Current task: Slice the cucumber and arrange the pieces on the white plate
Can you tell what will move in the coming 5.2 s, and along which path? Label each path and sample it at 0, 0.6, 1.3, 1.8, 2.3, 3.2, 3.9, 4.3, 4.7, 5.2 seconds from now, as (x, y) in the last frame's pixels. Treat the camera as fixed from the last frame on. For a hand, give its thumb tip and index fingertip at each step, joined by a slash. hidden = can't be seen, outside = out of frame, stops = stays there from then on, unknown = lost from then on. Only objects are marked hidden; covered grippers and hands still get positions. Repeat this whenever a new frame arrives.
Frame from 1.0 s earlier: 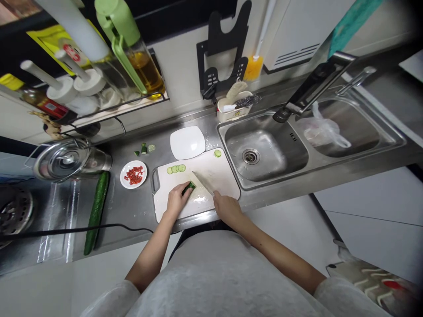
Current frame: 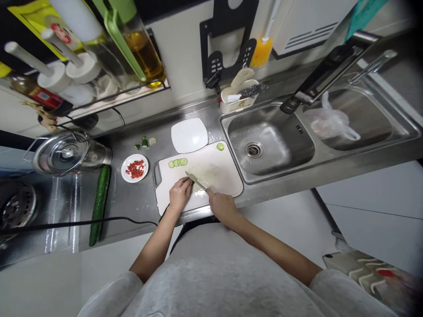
kitchen knife: (202, 186) (200, 185) (201, 185) (201, 184) (200, 181) (200, 180) (200, 180) (211, 180) (215, 180) (220, 180)
thin cucumber slice: hidden hidden hidden hidden hidden hidden hidden hidden (199, 173) (189, 162)
left hand: (190, 183)/(193, 180) (190, 183)/(192, 180) (190, 183)/(192, 181) (190, 183)/(192, 180) (189, 182)/(192, 180) (189, 182)/(192, 180) (189, 182)/(192, 179) (186, 178)/(184, 173) (201, 175)/(201, 171) (186, 162)/(186, 159)
right hand: (213, 197)/(209, 192) (213, 197)/(208, 192) (212, 195)/(209, 194) (214, 195)/(210, 194) (212, 192)/(208, 191) (211, 190)/(208, 190) (211, 191)/(207, 189) (221, 186)/(220, 183) (224, 187)/(220, 177) (235, 191)/(232, 181)

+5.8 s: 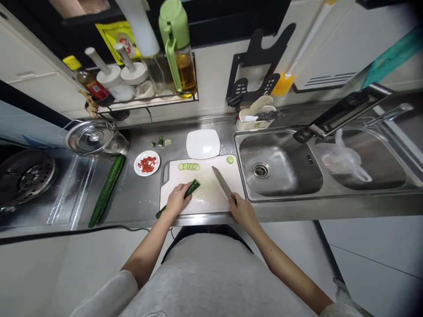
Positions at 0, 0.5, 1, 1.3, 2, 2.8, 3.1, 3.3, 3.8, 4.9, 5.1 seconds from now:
kitchen knife: (225, 187) (203, 192) (199, 195) (199, 194) (198, 193) (198, 191) (198, 191) (198, 190) (198, 190) (211, 190) (214, 193)
cucumber with cut end: (178, 199) (173, 205) (172, 206) (172, 205) (172, 205) (173, 203) (172, 204) (173, 204) (173, 204) stops
left hand: (190, 195)/(192, 183) (187, 196)/(191, 188) (187, 194)/(190, 189) (187, 194)/(190, 189) (188, 195)/(191, 190) (188, 194)/(192, 189) (188, 195)/(191, 188) (188, 195)/(191, 188) (188, 195)/(191, 188) (188, 191)/(189, 183) (195, 188)/(195, 179)
right hand: (231, 197)/(230, 198) (211, 204)/(211, 203) (210, 205)/(208, 205) stops

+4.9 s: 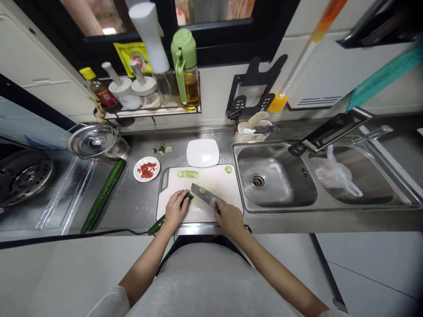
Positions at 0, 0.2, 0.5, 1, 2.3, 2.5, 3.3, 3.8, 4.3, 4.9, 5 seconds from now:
kitchen knife: (210, 198) (212, 201) (216, 207) (216, 207) (209, 198) (200, 200) (198, 202) stops
thin cucumber slice: (202, 190) (203, 193) (203, 197) (202, 189) (198, 174) stops
left hand: (187, 198)/(188, 190) (194, 196)/(194, 186) (205, 199)/(204, 193) (197, 188)/(198, 187) (186, 195)/(189, 192) (186, 200)/(189, 195) stops
right hand: (217, 210)/(217, 203) (220, 214)/(219, 203) (224, 219)/(221, 207) (226, 220)/(222, 209) (217, 209)/(217, 208) (210, 211)/(209, 210) (209, 215)/(205, 213) (209, 214)/(204, 212) (207, 212)/(203, 211) stops

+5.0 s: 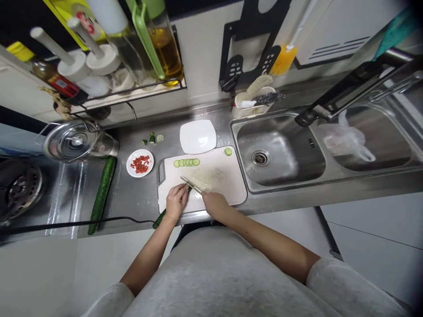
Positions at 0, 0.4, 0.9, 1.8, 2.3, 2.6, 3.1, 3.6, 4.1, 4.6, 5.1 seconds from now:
kitchen knife: (198, 189) (199, 188) (199, 187) (206, 184) (215, 187) (222, 187) (229, 185) (229, 185) (226, 180) (225, 182) (225, 184)
thin cucumber slice: hidden hidden hidden (196, 176) (200, 178) (207, 180) (200, 163) stops
left hand: (187, 190)/(189, 186) (187, 190)/(190, 185) (187, 190)/(190, 185) (184, 188)/(186, 182) (199, 181)/(197, 173) (204, 179)/(206, 178) (194, 164)/(198, 163) (194, 161)/(196, 161) (181, 187)/(183, 184) stops
right hand: (209, 199)/(205, 198) (209, 198)/(205, 197) (209, 199)/(205, 196) (212, 195)/(214, 187) (220, 197)/(220, 183) (229, 197)/(227, 184) (238, 196)/(238, 185) (238, 195)/(238, 186) (236, 192)/(234, 186) (235, 195)/(233, 190) (234, 197)/(233, 192)

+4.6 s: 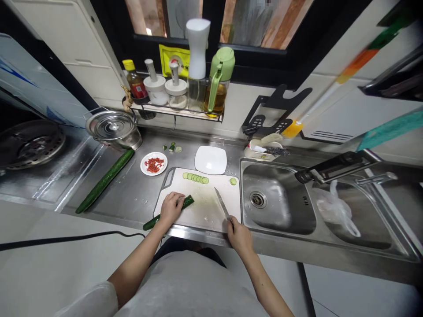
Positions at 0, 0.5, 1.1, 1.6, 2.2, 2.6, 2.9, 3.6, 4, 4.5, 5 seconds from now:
kitchen knife: (223, 207) (223, 209) (205, 206) (199, 207) (198, 207) (198, 205) stops
right hand: (230, 222)/(229, 218) (229, 224)/(228, 219) (211, 218)/(211, 217) (205, 219)/(205, 220) (209, 223)/(204, 220) (208, 221)/(203, 219) (209, 220)/(203, 218) (208, 219)/(202, 216) (206, 217)/(202, 216) stops

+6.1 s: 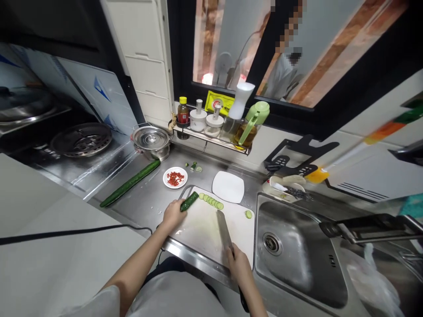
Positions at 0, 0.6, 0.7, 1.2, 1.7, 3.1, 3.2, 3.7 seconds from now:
kitchen knife: (225, 235) (226, 237) (225, 237) (227, 232) (229, 244) (214, 246) stops
cucumber with cut end: (178, 210) (182, 199) stops
thin cucumber slice: hidden hidden hidden (219, 221) (217, 228) (204, 225) stops
left hand: (184, 211)/(185, 200) (187, 198)/(185, 189) (188, 199)/(185, 188) (213, 210)/(212, 207) (218, 232)/(217, 226) (200, 221)/(203, 220) stops
right hand: (228, 246)/(225, 248) (230, 248)/(227, 249) (229, 248)/(226, 249) (236, 245)/(234, 234) (237, 254)/(235, 241) (220, 259)/(220, 259) (221, 260)/(220, 259) (222, 264)/(218, 258)

